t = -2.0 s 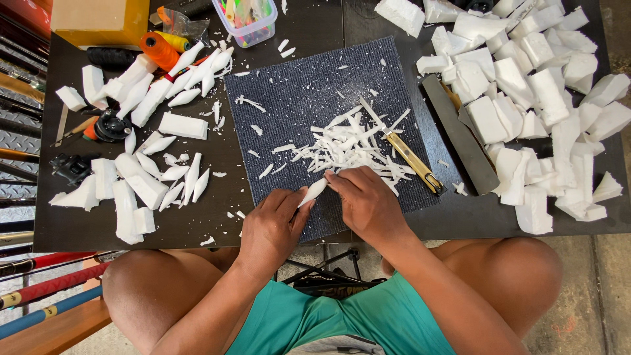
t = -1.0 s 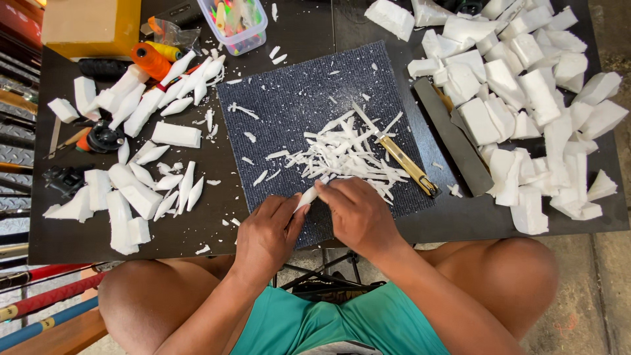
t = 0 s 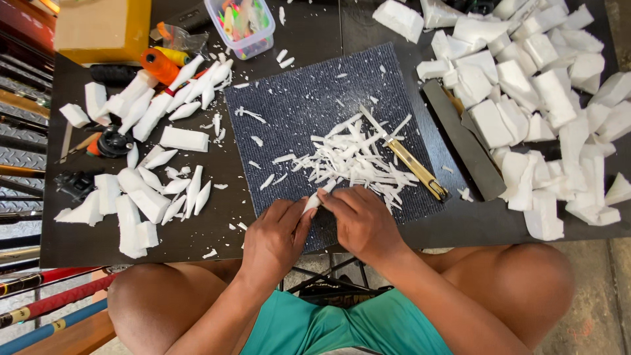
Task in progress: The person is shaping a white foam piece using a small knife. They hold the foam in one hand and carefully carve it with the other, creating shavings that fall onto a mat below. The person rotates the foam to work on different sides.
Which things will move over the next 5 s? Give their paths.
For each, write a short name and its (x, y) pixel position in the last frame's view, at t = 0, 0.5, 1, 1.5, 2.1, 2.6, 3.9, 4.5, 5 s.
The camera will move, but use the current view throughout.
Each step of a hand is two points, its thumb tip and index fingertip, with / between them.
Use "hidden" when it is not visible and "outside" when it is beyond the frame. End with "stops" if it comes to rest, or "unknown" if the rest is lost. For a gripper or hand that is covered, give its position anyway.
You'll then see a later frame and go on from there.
left hand: (311, 211)/(307, 201) (311, 211)/(311, 199) (309, 211)/(308, 197) (310, 211)/(307, 200) (312, 210)/(307, 201) (312, 212)/(307, 197) (310, 213)/(306, 196) (314, 214)/(313, 199) (316, 211)/(316, 192)
right hand: (337, 206)/(321, 199) (336, 202)/(320, 195) (346, 192)/(333, 178) (334, 205)/(321, 193) (337, 203)/(321, 193) (348, 195)/(335, 177) (345, 201)/(335, 181) (349, 202)/(336, 187) (363, 194)/(356, 181)

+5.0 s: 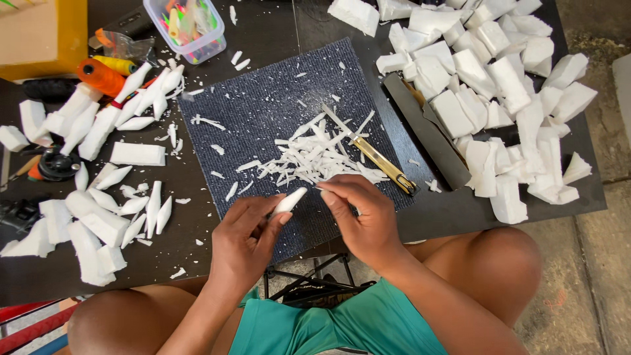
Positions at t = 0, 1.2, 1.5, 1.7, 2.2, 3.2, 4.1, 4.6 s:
small brown sandpaper scrap: hidden (310, 200) (310, 196) (307, 195) (302, 194) (300, 190) (302, 190) (299, 195)
left hand: (283, 218)/(281, 198) (285, 227)/(279, 210) (283, 225)/(286, 205) (281, 223)/(283, 210) (286, 218)/(286, 207) (286, 219)/(283, 217) (285, 218)/(282, 214) (288, 220)/(282, 207)
right hand: (328, 196)/(320, 184) (315, 209)/(313, 196) (315, 205)/(314, 193) (313, 204)/(311, 192) (309, 205)/(304, 191) (317, 199)/(302, 190) (319, 198)/(302, 186) (313, 211)/(303, 192)

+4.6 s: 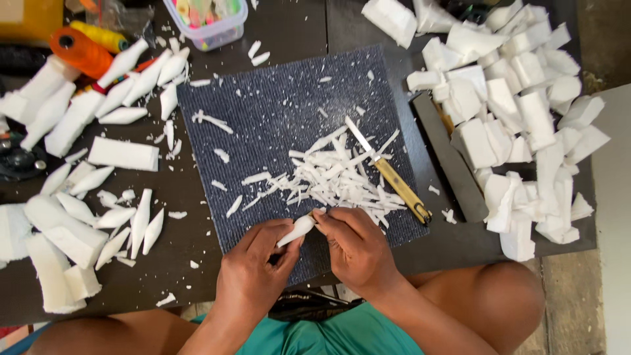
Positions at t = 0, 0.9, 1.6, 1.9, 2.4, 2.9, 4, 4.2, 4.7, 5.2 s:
right hand: (325, 235)/(318, 214) (320, 226)/(316, 210) (342, 223)/(324, 208) (342, 223)/(322, 207) (333, 229)/(320, 211) (330, 230)/(311, 216) (334, 221)/(320, 209) (329, 229)/(311, 213) (346, 220)/(328, 203) (330, 228)/(312, 214)

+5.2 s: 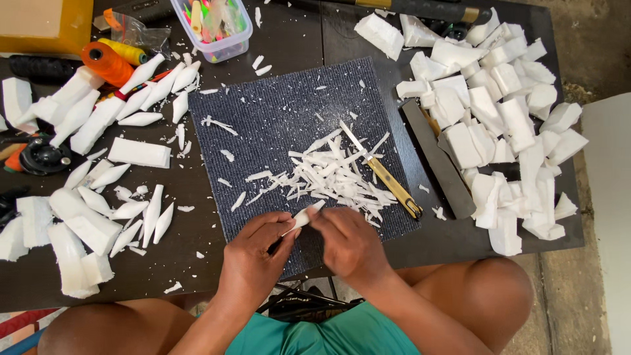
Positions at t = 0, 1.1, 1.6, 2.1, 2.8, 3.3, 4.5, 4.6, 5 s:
right hand: (327, 223)/(310, 209) (323, 226)/(307, 208) (332, 215)/(319, 200) (320, 223)/(307, 207) (326, 221)/(309, 202) (336, 214)/(320, 199) (324, 221)/(313, 203) (330, 213)/(318, 198) (324, 222)/(309, 208)

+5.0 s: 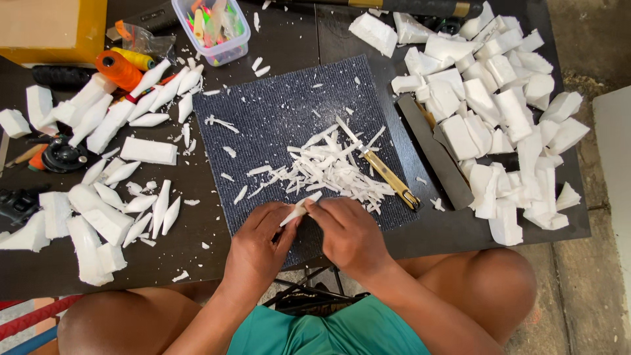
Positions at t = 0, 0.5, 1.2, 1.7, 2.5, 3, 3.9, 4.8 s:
small brown sandpaper scrap: hidden hidden (311, 199) (308, 198) (313, 193) (316, 191) (315, 188) (311, 200)
right hand: (323, 214)/(308, 201) (336, 208)/(323, 189) (326, 211)/(312, 197) (326, 213)/(309, 195) (320, 216)/(306, 201) (329, 209)/(318, 193) (325, 203)/(318, 186) (315, 208)/(311, 199)

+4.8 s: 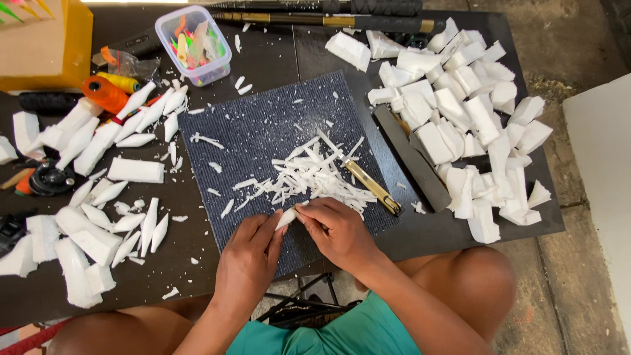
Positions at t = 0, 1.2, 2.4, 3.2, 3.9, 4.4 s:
small brown sandpaper scrap: (297, 210) (314, 201) hidden hidden hidden hidden
right hand: (301, 218)/(297, 209) (318, 210)/(308, 197) (306, 221)/(303, 208) (311, 215)/(300, 198) (312, 215)/(303, 195) (311, 223)/(294, 203)

